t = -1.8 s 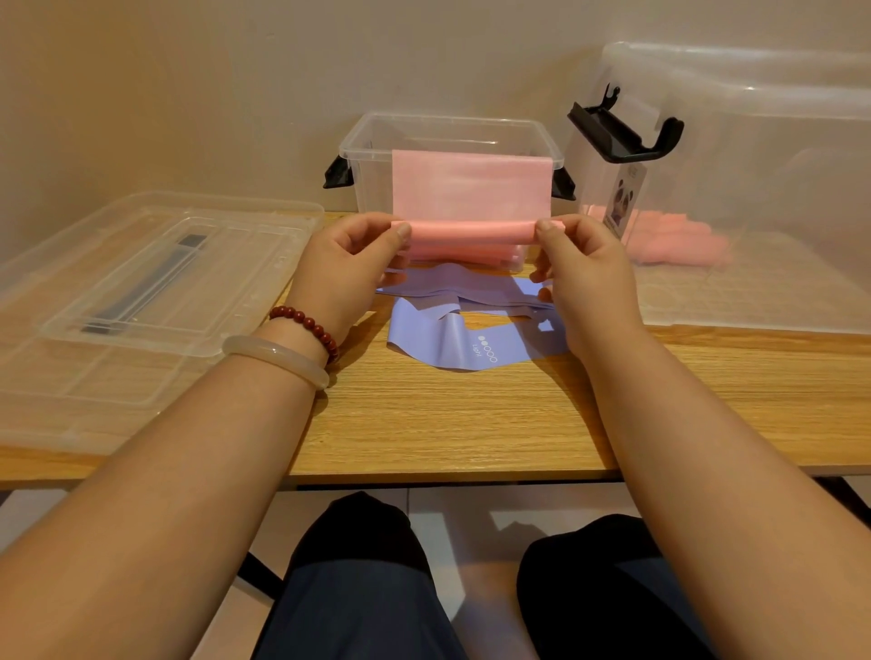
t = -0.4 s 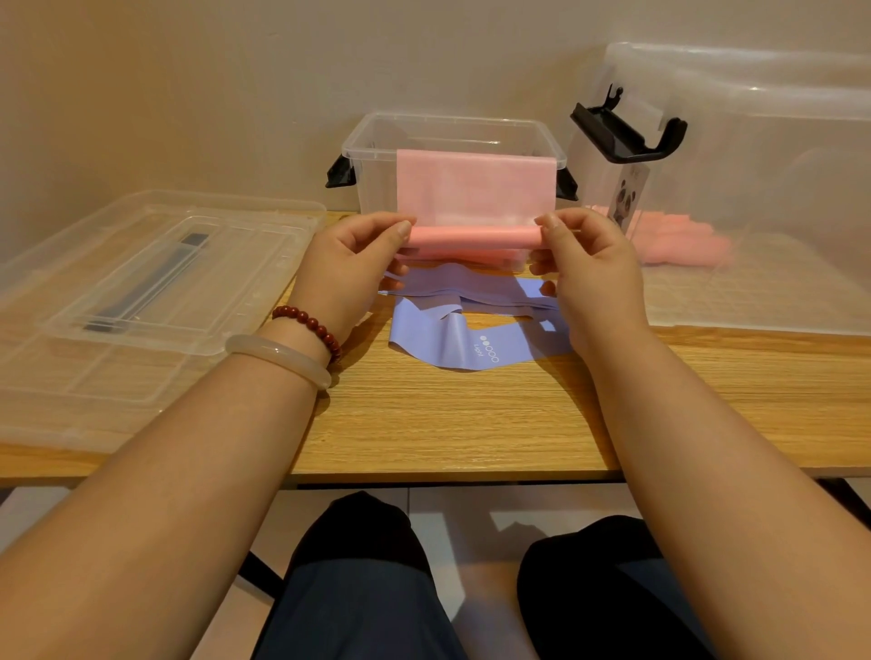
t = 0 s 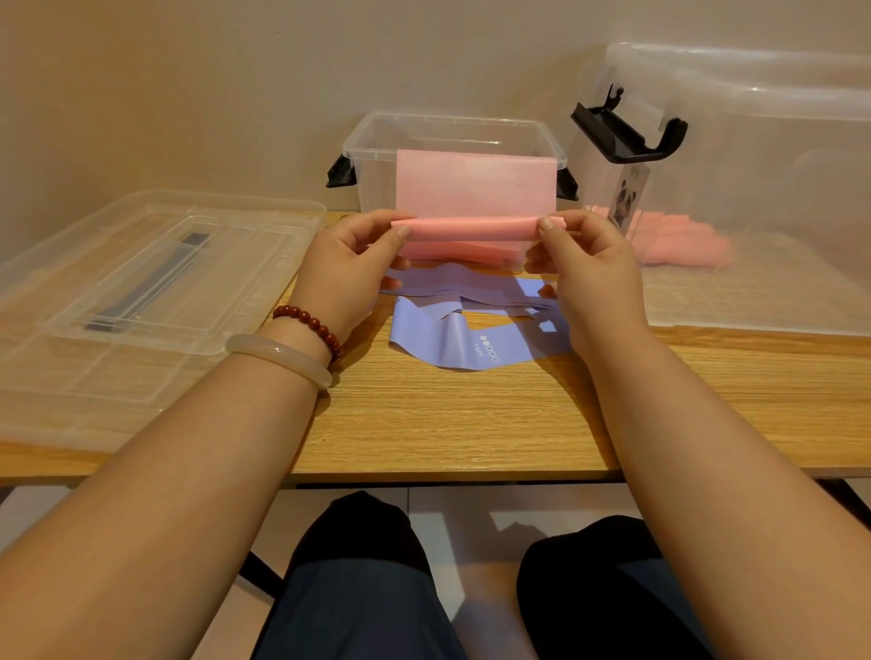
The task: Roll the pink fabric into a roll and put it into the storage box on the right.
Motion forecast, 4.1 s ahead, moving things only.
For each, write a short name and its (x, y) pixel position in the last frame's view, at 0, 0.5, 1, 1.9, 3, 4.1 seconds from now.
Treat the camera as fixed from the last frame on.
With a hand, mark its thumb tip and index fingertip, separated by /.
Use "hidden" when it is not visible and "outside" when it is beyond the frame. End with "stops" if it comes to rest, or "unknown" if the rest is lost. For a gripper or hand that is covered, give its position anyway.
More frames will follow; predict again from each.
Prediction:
right hand: (546, 219)/(541, 222) (542, 220)/(535, 219) (544, 222)/(540, 222) (540, 225)/(545, 199) (547, 217)/(547, 219) (534, 227)/(537, 209)

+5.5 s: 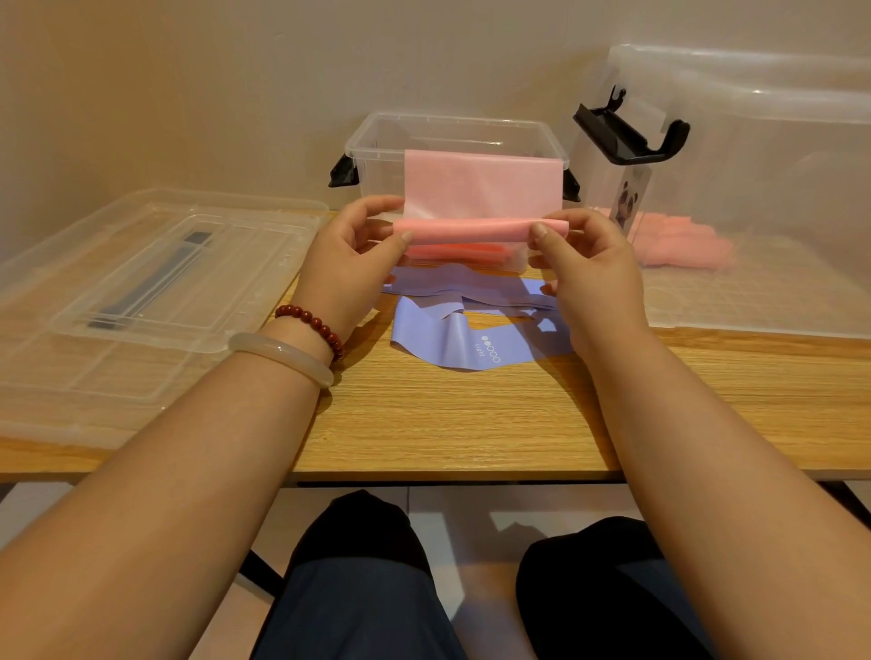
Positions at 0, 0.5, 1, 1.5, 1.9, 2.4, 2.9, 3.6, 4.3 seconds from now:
right hand: (538, 222)/(542, 218) (538, 232)/(542, 216) (542, 220)/(542, 226) (547, 223)/(548, 223) (543, 239)/(551, 217) (549, 228)/(549, 215) (546, 228)/(553, 203) (547, 223)/(544, 219) (546, 225)/(547, 212)

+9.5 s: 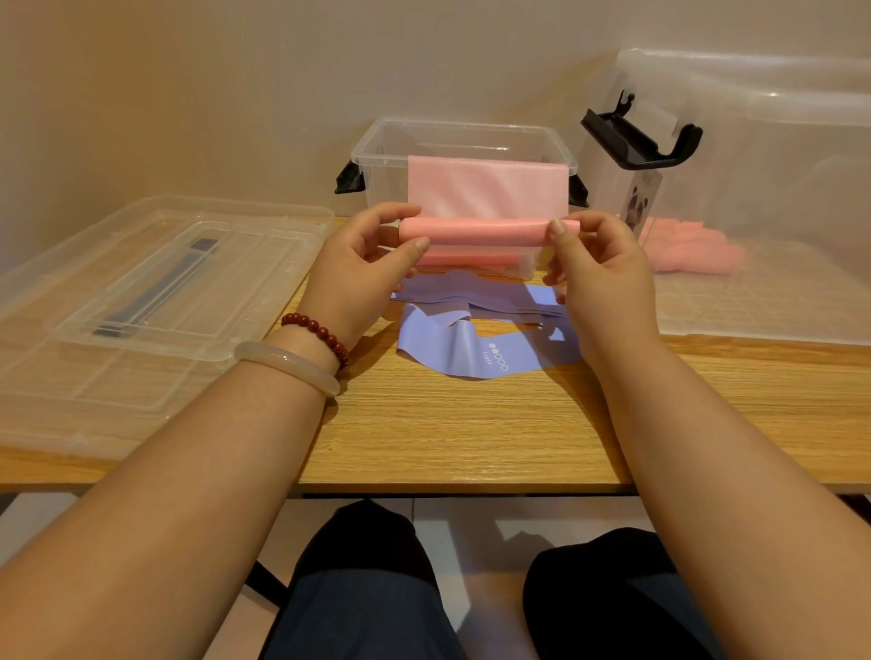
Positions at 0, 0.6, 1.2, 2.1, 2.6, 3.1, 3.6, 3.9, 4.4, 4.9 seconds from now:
left hand: (416, 239)/(417, 207) (416, 240)/(417, 207) (415, 236)/(418, 205) (411, 230)/(412, 201) (403, 223)/(412, 200) (404, 230)/(413, 203) (409, 234)/(421, 212) (410, 233)/(415, 207) (408, 232)/(415, 204) (406, 227)/(420, 215)
right hand: (556, 219)/(558, 219) (553, 220)/(553, 220) (553, 216)/(553, 220) (541, 233)/(554, 205) (545, 228)/(554, 214) (550, 225)/(553, 207) (554, 223)/(553, 216) (558, 221)/(558, 208) (557, 224)/(553, 220) (550, 240)/(557, 209)

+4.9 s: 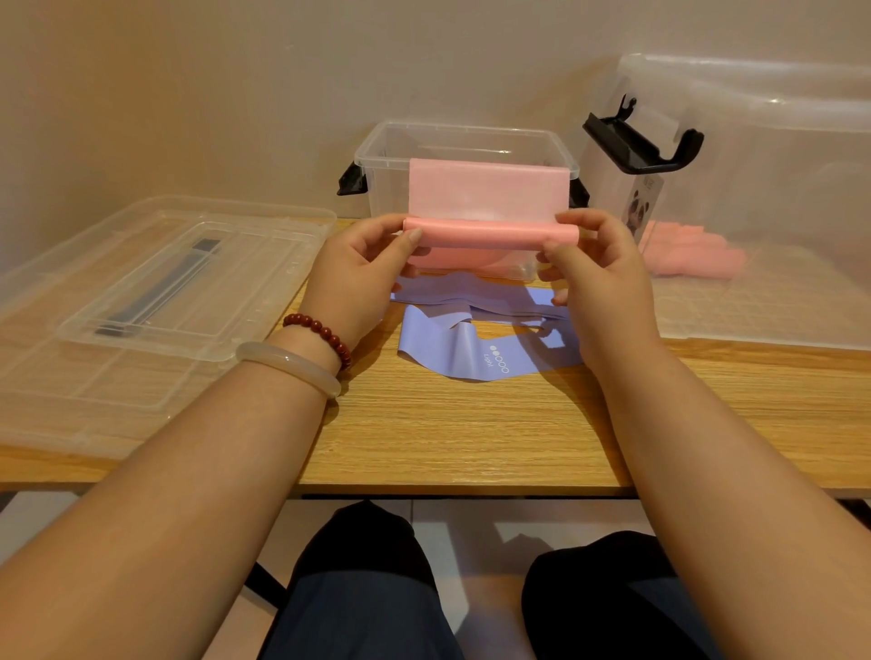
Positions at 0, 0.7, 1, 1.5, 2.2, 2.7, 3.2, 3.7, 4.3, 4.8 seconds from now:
left hand: (408, 229)/(423, 217) (415, 233)/(423, 214) (414, 227)/(421, 219) (414, 240)/(421, 208) (411, 234)/(421, 208) (413, 227)/(418, 210) (412, 226)/(420, 221) (419, 237)/(425, 215) (422, 242)/(424, 210) (426, 233)/(431, 215)
right hand: (552, 243)/(559, 213) (559, 223)/(561, 215) (556, 231)/(557, 220) (559, 224)/(558, 219) (555, 228)/(559, 221) (552, 227)/(548, 231) (551, 236)/(554, 218) (553, 219)/(549, 232) stops

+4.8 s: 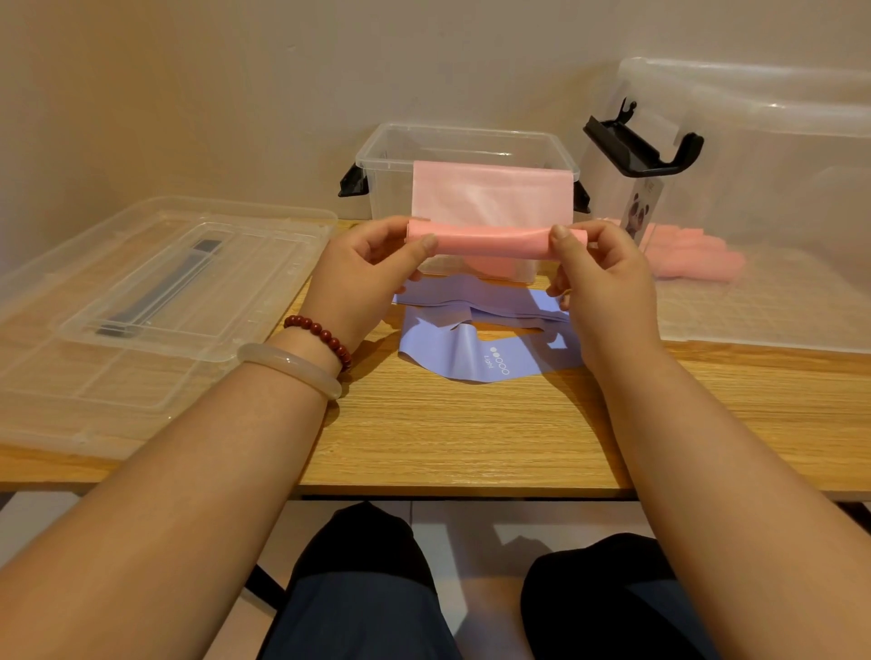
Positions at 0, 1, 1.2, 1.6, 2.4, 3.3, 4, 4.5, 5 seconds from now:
left hand: (427, 235)/(432, 217) (424, 234)/(425, 223) (419, 229)/(428, 228) (425, 235)/(427, 221) (420, 229)/(422, 227) (421, 234)/(417, 205) (417, 231)/(421, 205) stops
right hand: (560, 224)/(556, 236) (558, 240)/(559, 230) (565, 222)/(560, 236) (561, 219)/(567, 215) (557, 234)/(567, 208) (560, 232)/(565, 215) (560, 238)/(568, 211) (566, 221)/(563, 224) (565, 223)/(564, 214)

